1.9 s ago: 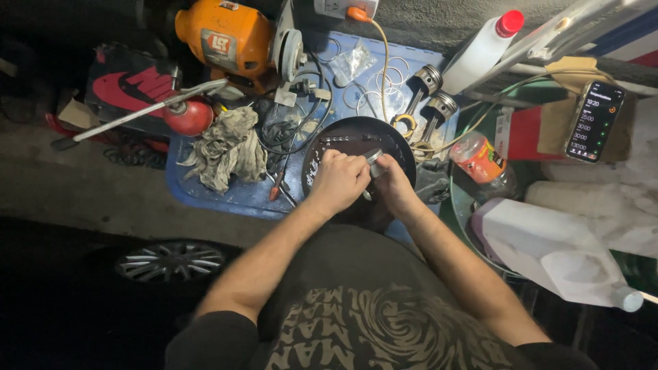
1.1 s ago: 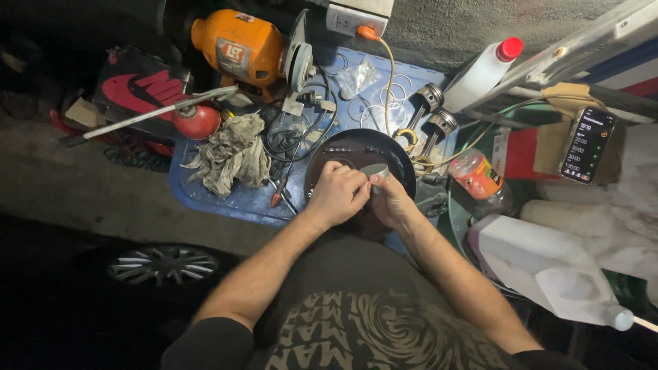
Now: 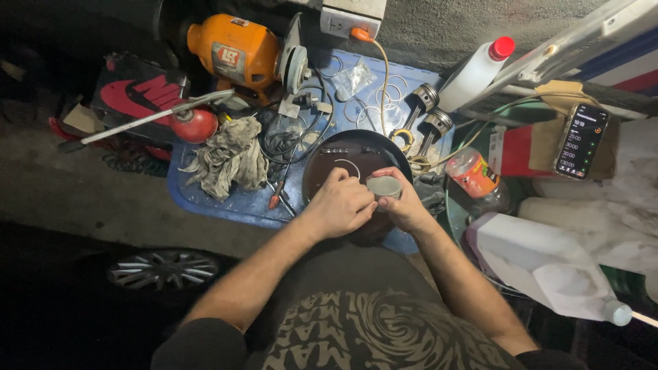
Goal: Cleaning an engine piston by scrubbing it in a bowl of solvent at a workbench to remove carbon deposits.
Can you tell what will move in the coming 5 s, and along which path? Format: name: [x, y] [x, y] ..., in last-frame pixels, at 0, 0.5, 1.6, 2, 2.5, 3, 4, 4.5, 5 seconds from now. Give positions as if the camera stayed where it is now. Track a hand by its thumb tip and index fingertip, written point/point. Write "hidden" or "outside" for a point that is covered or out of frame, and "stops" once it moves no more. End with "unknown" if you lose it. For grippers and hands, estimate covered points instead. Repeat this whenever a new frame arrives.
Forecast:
silver piston with connecting rod: [383, 189] [391, 188] [410, 193] [409, 194] [404, 190] [400, 188] [389, 199] [389, 180] [381, 173]
thin broken piston ring: [351, 163] [357, 165] [351, 152] [350, 163] [353, 162] [351, 159] [378, 161] hidden hidden
left hand: [375, 205]/[363, 208] [380, 201]/[371, 204] [383, 204]/[375, 203] [390, 206]/[374, 208] [404, 211]/[386, 212] [401, 200]/[384, 204] [403, 222]/[392, 184] [391, 193]/[379, 160] [392, 188]/[372, 154]
right hand: [378, 201]/[375, 174] [392, 196]/[385, 172] [419, 206]/[400, 173] [417, 205]/[400, 170] [409, 204]/[395, 172] [405, 199]/[391, 177] [409, 180]/[386, 157] [407, 176]/[410, 152] [406, 191]/[413, 142]

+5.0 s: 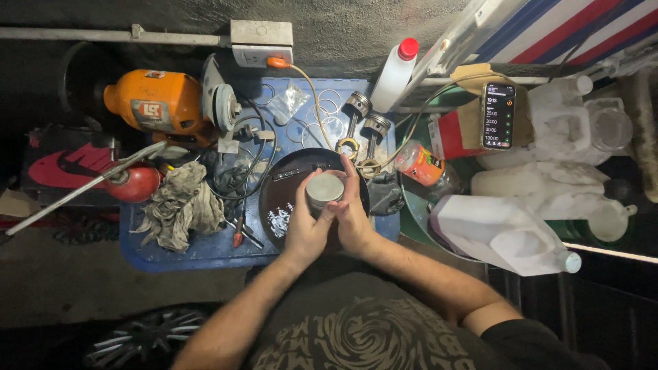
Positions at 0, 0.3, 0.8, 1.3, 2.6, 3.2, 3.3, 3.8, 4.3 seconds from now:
silver piston with connecting rod: [324, 191] [318, 193] [310, 196] [310, 200] [310, 202] [309, 204] [311, 205] [318, 207] [316, 215]
thin broken piston ring: hidden hidden [336, 191] [329, 208] [332, 211] hidden hidden hidden hidden
left hand: [337, 203]/[314, 173] [326, 202]/[309, 180] [319, 204]/[312, 177] [322, 206]/[311, 180] [328, 210]/[310, 185] [329, 210]/[307, 186] [328, 210]/[307, 189] [330, 216]/[313, 189] [326, 231]/[316, 208]
right hand: [347, 205]/[349, 154] [323, 198]/[343, 153] [324, 215]/[342, 188] [328, 212]/[347, 218] [332, 214]/[345, 226] [329, 213]/[341, 224] [330, 213]/[341, 226] [334, 217]/[345, 222] [325, 207]/[327, 209]

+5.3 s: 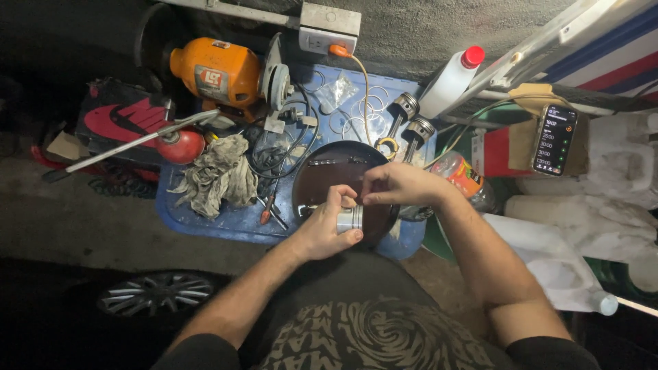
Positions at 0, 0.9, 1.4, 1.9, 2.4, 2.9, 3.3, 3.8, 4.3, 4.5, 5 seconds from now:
silver piston with connecting rod: [349, 218] [339, 192] [341, 190] [339, 205] [332, 189] [349, 174] [368, 179] stops
thin broken piston ring: [361, 202] [353, 206] [357, 199] [356, 193] [346, 204] hidden hidden hidden hidden hidden hidden
left hand: [359, 237]/[350, 197] [345, 192]/[344, 177] [348, 191]/[342, 179] [354, 208]/[342, 193] [340, 178]/[338, 171] [341, 181]/[340, 161] [373, 202]/[351, 173] [375, 205]/[361, 184] [367, 195]/[362, 171] [366, 194]/[350, 181] [370, 202]/[346, 185]
right hand: [364, 204]/[364, 200] [353, 228]/[355, 227] [363, 208]/[367, 202] [360, 189]/[356, 190] [358, 205]/[347, 211] [364, 180]/[348, 163] [392, 167]/[362, 164] [398, 177]/[367, 170] [396, 177]/[361, 175] [393, 174]/[361, 164] [381, 183]/[366, 156]

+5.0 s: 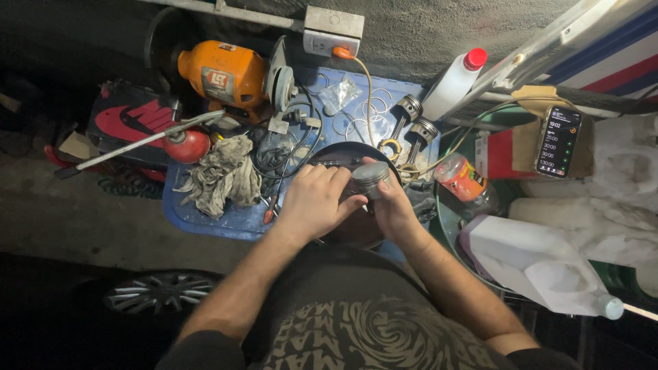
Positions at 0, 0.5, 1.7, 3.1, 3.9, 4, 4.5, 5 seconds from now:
silver piston with connecting rod: [370, 180] [369, 183] [377, 196] [380, 196] [374, 194] [372, 194] [364, 200] [362, 195]
thin broken piston ring: hidden [343, 197] hidden hidden [360, 178] hidden hidden hidden
left hand: [368, 200]/[345, 184] [366, 202]/[340, 192] [375, 211]/[351, 220] [375, 209]/[351, 221] [374, 206]/[351, 221] [372, 201]/[347, 220] [364, 202]/[343, 222] [367, 198]/[352, 216]
right hand: [381, 182]/[366, 156] [371, 190]/[367, 161] [378, 208]/[361, 180] [389, 204]/[372, 178] [354, 218]/[369, 173] [352, 213]/[364, 175] [345, 220]/[357, 187] [349, 212]/[360, 183]

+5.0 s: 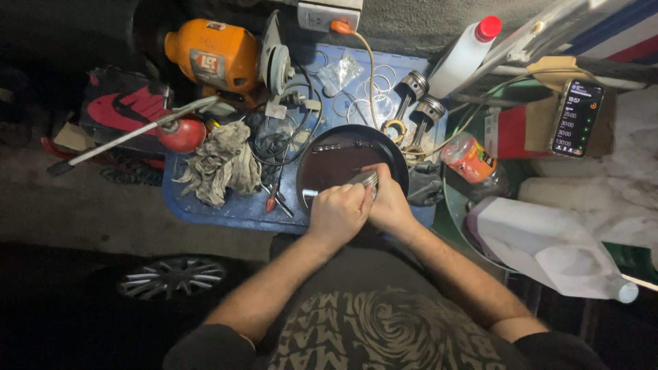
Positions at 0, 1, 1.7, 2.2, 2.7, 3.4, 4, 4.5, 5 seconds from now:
silver piston with connecting rod: [366, 183] [368, 176] [366, 181] [359, 169] [357, 165] [352, 173] [352, 172] stops
left hand: [371, 188]/[355, 207] [372, 181]/[358, 198] [344, 183]/[341, 211] [353, 182]/[340, 193] [344, 210]/[339, 210] [344, 186]/[336, 193] [341, 171]/[344, 181] stops
right hand: [353, 202]/[364, 170] [364, 186]/[370, 164] [346, 201]/[375, 164] [347, 184]/[366, 161] [346, 175]/[368, 158] [342, 185]/[363, 170] stops

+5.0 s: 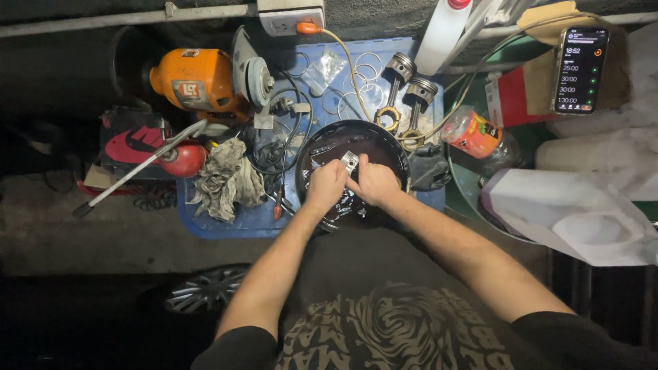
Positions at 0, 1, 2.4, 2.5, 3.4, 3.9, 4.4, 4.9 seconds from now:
left hand: [342, 166]/[342, 178] [343, 170]/[335, 175] [347, 164]/[338, 167] [348, 163]/[339, 167] [359, 153]/[347, 156] [361, 154]/[348, 158] [357, 158]/[344, 162] [337, 176]/[332, 178]
right hand: [342, 179]/[364, 165] [344, 173]/[366, 163] [344, 176]/[366, 158] [344, 174]/[366, 158] [343, 179]/[365, 162] [344, 184]/[365, 162] [342, 188]/[362, 161] [336, 193]/[355, 169]

